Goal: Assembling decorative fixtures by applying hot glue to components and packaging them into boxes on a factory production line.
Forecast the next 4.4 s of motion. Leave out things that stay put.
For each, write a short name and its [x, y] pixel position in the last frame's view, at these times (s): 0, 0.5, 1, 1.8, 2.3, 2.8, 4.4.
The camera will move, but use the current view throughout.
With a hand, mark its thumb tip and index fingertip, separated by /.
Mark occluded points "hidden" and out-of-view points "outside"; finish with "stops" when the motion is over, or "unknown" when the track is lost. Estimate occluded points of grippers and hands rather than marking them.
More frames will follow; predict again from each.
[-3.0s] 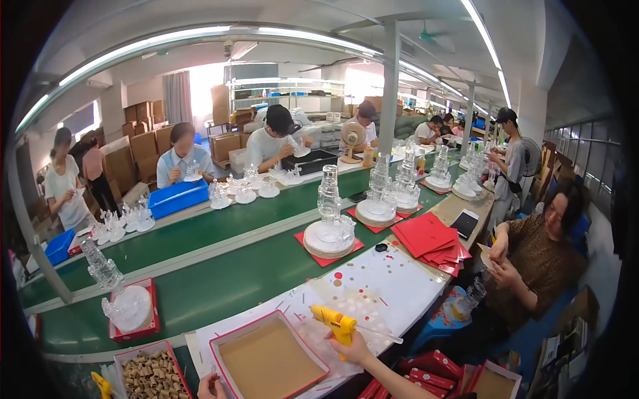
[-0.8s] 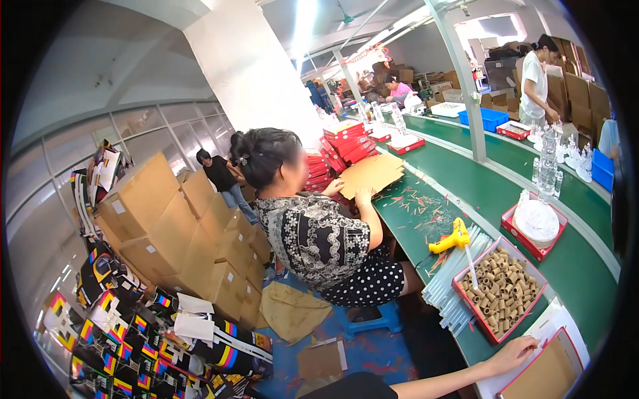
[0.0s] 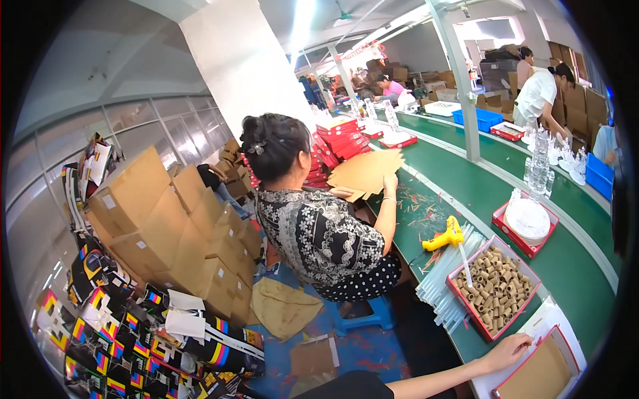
left hand: [525, 345]/[528, 340] [521, 340]/[523, 340] [429, 347]/[494, 389] [419, 357]/outside [438, 335]/[428, 394] [523, 345]/[526, 342] [521, 352]/[524, 349]

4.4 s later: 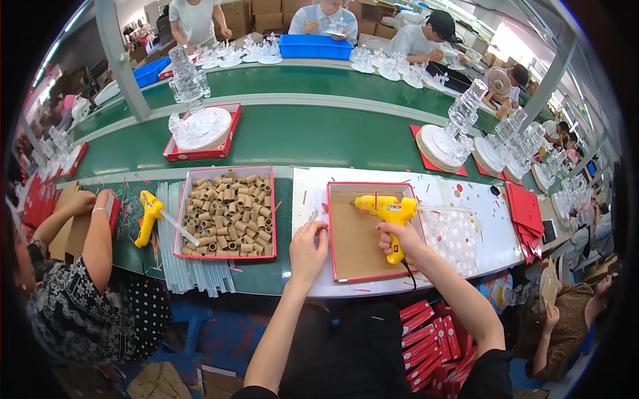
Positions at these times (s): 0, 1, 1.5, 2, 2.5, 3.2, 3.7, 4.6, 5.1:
yellow hot glue gun: [392, 210] [396, 210] [428, 208] [428, 209] [430, 209] [417, 233] [416, 234] [406, 260] [402, 261]
right hand: [381, 225]/[381, 227] [386, 228]/[383, 224] [417, 221]/[415, 221] [417, 223]/[418, 224] [418, 223]/[421, 223] [407, 248]/[407, 248] [407, 251]/[407, 248] [397, 282]/[396, 279] [393, 281]/[393, 281]

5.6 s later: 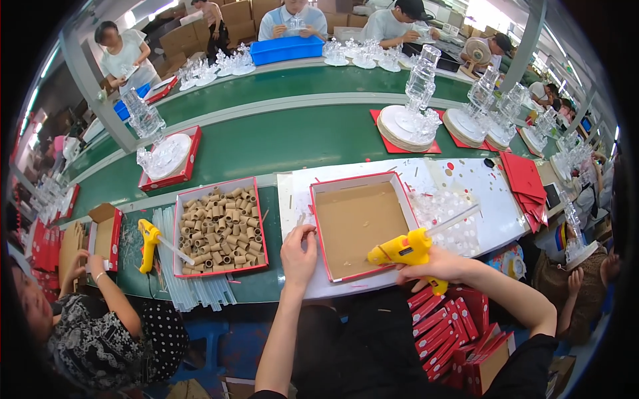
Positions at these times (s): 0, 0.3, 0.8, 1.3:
yellow hot glue gun: [407, 250] [443, 238] stops
right hand: [403, 271]/[398, 264] [437, 258]/[432, 257] [439, 259]/[441, 260] [441, 260]/[444, 259]

